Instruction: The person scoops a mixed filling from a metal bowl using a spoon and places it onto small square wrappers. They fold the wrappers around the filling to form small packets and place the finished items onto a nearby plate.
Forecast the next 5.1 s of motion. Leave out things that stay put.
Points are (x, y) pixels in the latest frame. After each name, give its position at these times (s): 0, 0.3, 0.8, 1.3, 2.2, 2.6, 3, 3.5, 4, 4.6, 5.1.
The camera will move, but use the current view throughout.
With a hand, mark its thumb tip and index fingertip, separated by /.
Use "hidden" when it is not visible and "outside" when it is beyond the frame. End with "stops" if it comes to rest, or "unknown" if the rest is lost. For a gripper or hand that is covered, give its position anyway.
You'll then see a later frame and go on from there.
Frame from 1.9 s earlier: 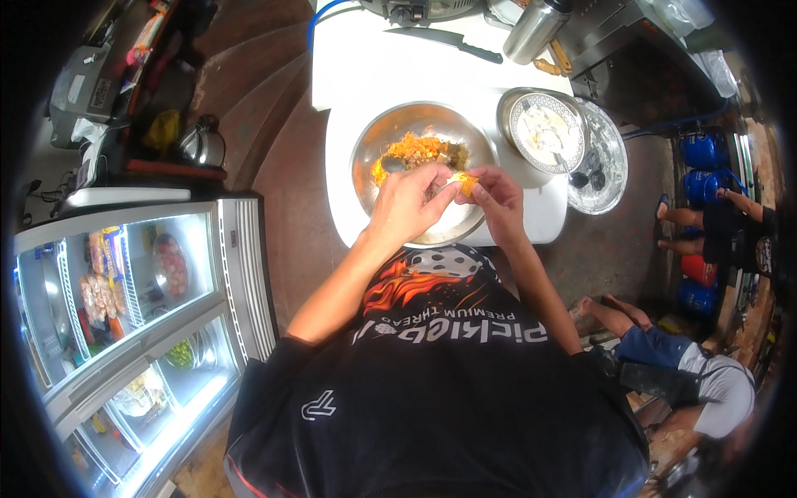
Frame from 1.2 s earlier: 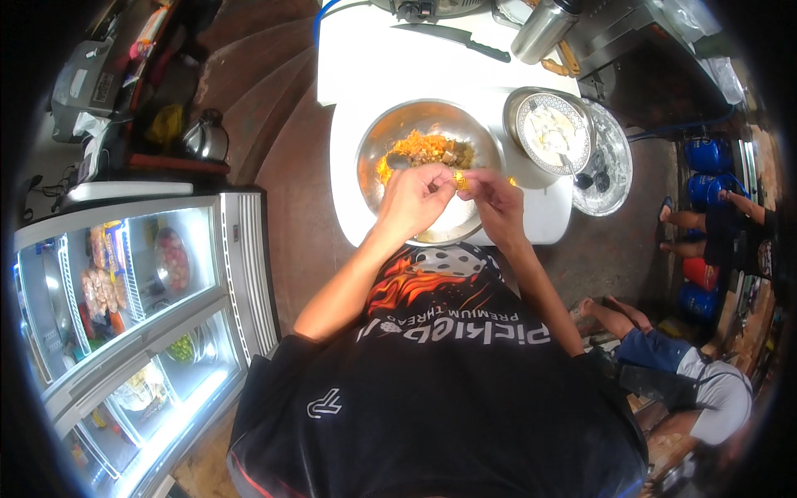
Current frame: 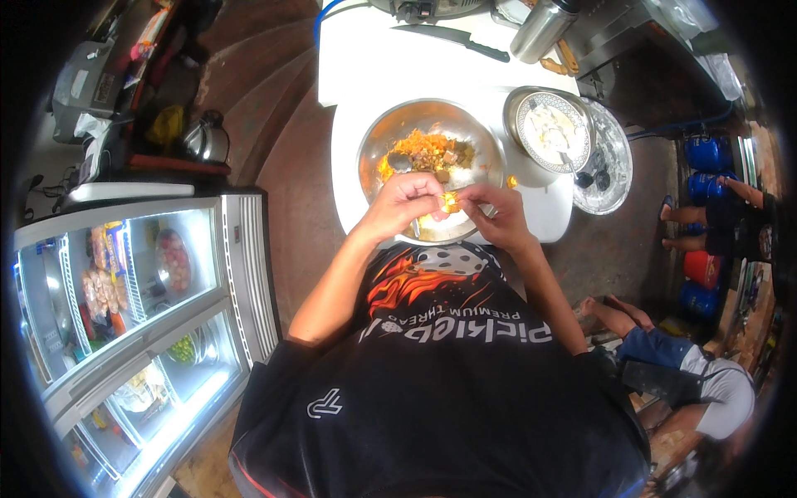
bouillon cube: (450, 202) (445, 196) (444, 207) (447, 195) (449, 188) (458, 183) (455, 186) (453, 187) (456, 167) (457, 179) (446, 181)
foil cube wrapper: hidden hidden hidden hidden (448, 191) (452, 179) (454, 177) (456, 177) (463, 158) (468, 168) (484, 172)
left hand: (441, 201)/(441, 206) (429, 191)/(435, 195) (433, 199)/(439, 206) (434, 184)/(438, 172) (438, 170)/(442, 176) (450, 180)/(447, 184) (441, 181)/(446, 180) (443, 176)/(446, 177) (453, 168)/(452, 167) (449, 185)/(449, 175) (454, 190)/(446, 173)
right hand: (465, 203)/(462, 198) (463, 198)/(458, 189) (459, 207)/(459, 198) (466, 196)/(469, 187) (464, 189)/(462, 184) (471, 180)/(469, 178) (472, 181)/(465, 180) (470, 181)/(464, 183) (473, 165)/(472, 166) (482, 169)/(474, 173) (497, 170)/(489, 174)

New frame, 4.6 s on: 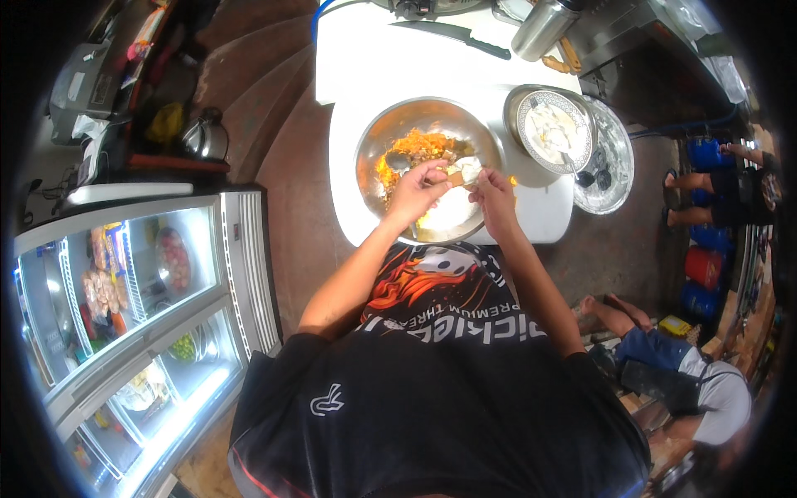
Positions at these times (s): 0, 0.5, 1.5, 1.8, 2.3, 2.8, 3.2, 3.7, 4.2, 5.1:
bouillon cube: hidden hidden (507, 202) (524, 195) (488, 200) (485, 199) (486, 197) (478, 198) (470, 203) (461, 218)
foil cube wrapper: (467, 169) (483, 173) (551, 141) stops
left hand: (448, 186)/(448, 176) (452, 191)/(445, 174) (421, 195)/(421, 189) (436, 197)/(437, 187) (476, 201)/(481, 184) (476, 210)/(474, 195) (475, 196)/(476, 199) (468, 205)/(467, 204) (463, 213)/(460, 212) (453, 221)/(450, 220)
right hand: (481, 169)/(473, 174) (497, 171)/(488, 174) (504, 205)/(512, 197) (526, 196)/(524, 189) (490, 209)/(489, 188) (485, 210)/(485, 191) (485, 208)/(491, 195) (482, 209)/(487, 192) (477, 218)/(478, 207) (475, 218)/(476, 210)

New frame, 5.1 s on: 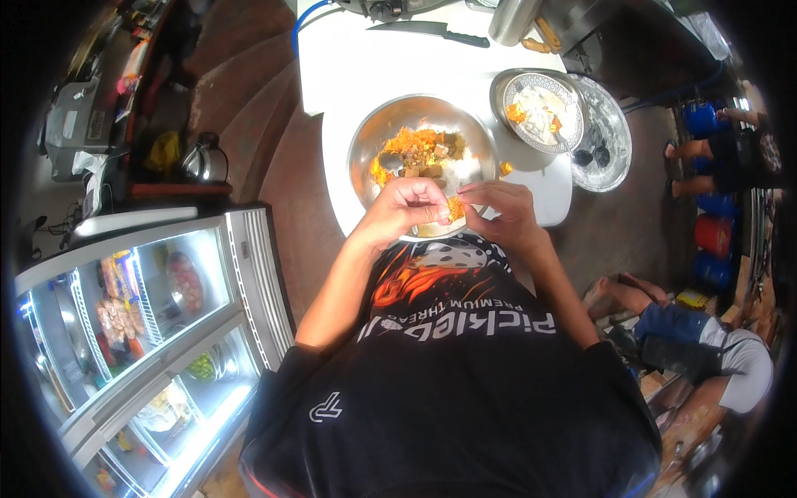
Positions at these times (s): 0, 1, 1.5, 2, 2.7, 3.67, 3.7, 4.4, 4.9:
bouillon cube: (455, 208) (452, 198) (451, 181) (455, 186) (463, 187) (451, 169) (451, 169) (459, 173) (463, 176)
foil cube wrapper: hidden hidden hidden (453, 186) (461, 192) (446, 161) (446, 161) (458, 166) (462, 174)
left hand: (446, 211)/(444, 211) (441, 193)/(441, 196) (446, 185)/(438, 175) (445, 182)/(438, 178) (447, 193)/(451, 179) (457, 184)/(447, 187) (456, 182)/(448, 185) (450, 184)/(443, 183) (443, 180)/(449, 182)
right hand: (469, 207)/(468, 198) (470, 193)/(466, 184) (468, 180)/(467, 175) (467, 179)/(465, 176) (476, 171)/(469, 172) (472, 169)/(469, 168) (469, 172)/(467, 170) (475, 175)/(473, 176) (482, 180)/(475, 179)

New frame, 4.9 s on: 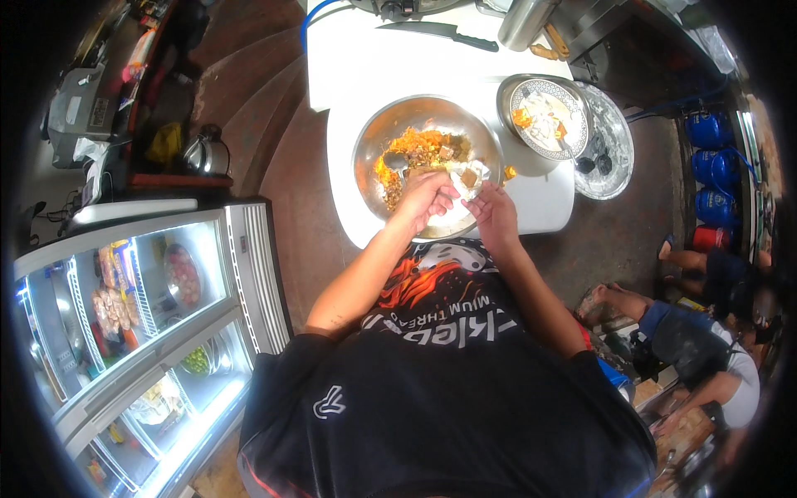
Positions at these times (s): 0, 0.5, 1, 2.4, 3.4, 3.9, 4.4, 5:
metal spoon: (396, 162) (398, 165) (392, 173) (413, 182) (399, 169) (394, 162) stops
bouillon cube: (468, 178) (478, 178) (470, 175) (443, 183) (443, 183) hidden hidden hidden
bouillon cube: hidden hidden hidden (505, 208) (521, 204) (474, 186) (473, 190) (457, 184)
foil cube wrapper: (468, 176) (474, 177) (474, 176) (503, 147) (545, 127) stops
left hand: (447, 181)/(453, 183) (415, 202)/(406, 194) (386, 199)/(380, 181) (387, 213)/(387, 206) (388, 205)/(382, 191) (464, 195)/(463, 179) (462, 202)/(458, 194) (431, 207)/(443, 194)
right hand: (486, 183)/(480, 182) (495, 179)/(492, 182) (484, 175)/(481, 179) (517, 146)/(514, 148) (518, 191)/(520, 188) (481, 196)/(472, 174) (473, 206)/(474, 177) (470, 181)/(466, 178)

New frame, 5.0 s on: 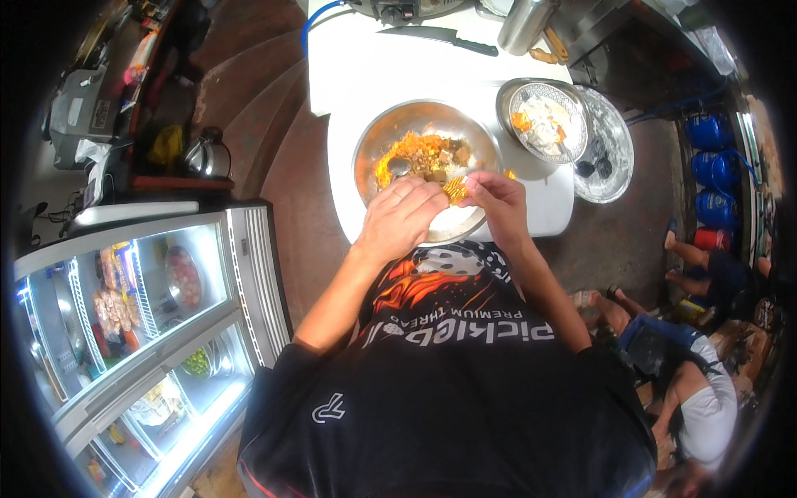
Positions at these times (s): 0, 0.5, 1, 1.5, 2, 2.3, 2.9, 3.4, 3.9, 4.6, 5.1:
metal spoon: (398, 168) (398, 168) (398, 168) (398, 168) (398, 168) (398, 168) (398, 168) (398, 168) (398, 168) (391, 173) (431, 186)
foil cube wrapper: hidden hidden (450, 190) (440, 182) (441, 180) (438, 185) (453, 182) (451, 172) (459, 180) (466, 179) (466, 184)
left hand: (430, 212)/(442, 199) (439, 185)/(431, 184) (439, 190)/(437, 187) (426, 173)/(425, 187) (439, 186)/(438, 196) (440, 191)/(443, 198) (440, 178)/(443, 187) (448, 190)/(449, 197) (436, 186)/(439, 194) (380, 204)/(379, 191) (404, 209)/(407, 201)
right hand: (468, 186)/(465, 183) (463, 183)/(461, 177) (463, 187)/(460, 180) (463, 180)/(463, 170) (459, 182)/(457, 177) (457, 187)/(456, 180) (470, 174)/(466, 173) (468, 181)/(465, 170) (480, 178)/(466, 176) (482, 176)/(477, 182) (475, 180)/(472, 184)

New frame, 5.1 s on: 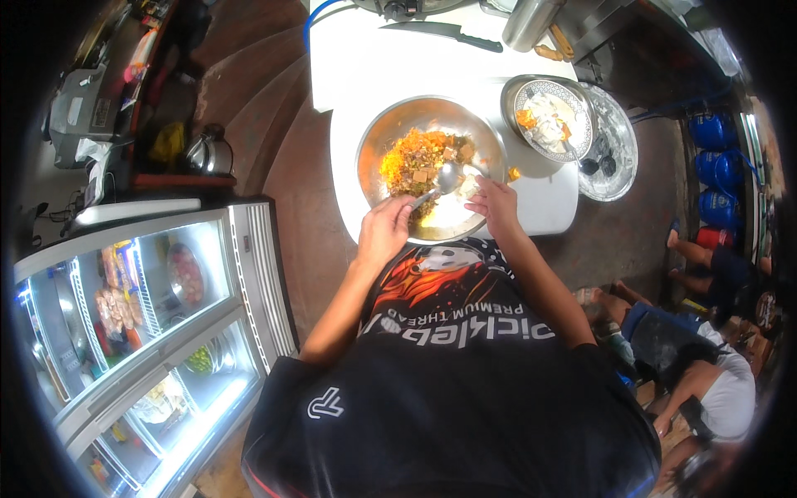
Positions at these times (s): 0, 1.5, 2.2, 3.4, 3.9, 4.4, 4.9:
metal spoon: (437, 187) (437, 184) (406, 175) hidden hidden hidden hidden
bouillon cube: (513, 174) (513, 174) (513, 175) (474, 185) (465, 192) (460, 199) (457, 209)
foil cube wrapper: (471, 182) (552, 133) stops
left hand: (408, 207)/(411, 199) (404, 209)/(398, 197) (387, 198)/(385, 183) (451, 196)/(453, 183) (450, 198)/(456, 184) (445, 206)/(446, 193) (440, 208)/(438, 196)
right hand: (479, 177)/(476, 182) (544, 160)/(544, 157) (512, 189)/(512, 173) (467, 203)/(471, 176) (465, 207)/(465, 188) (462, 212)/(463, 197) (465, 212)/(466, 202)

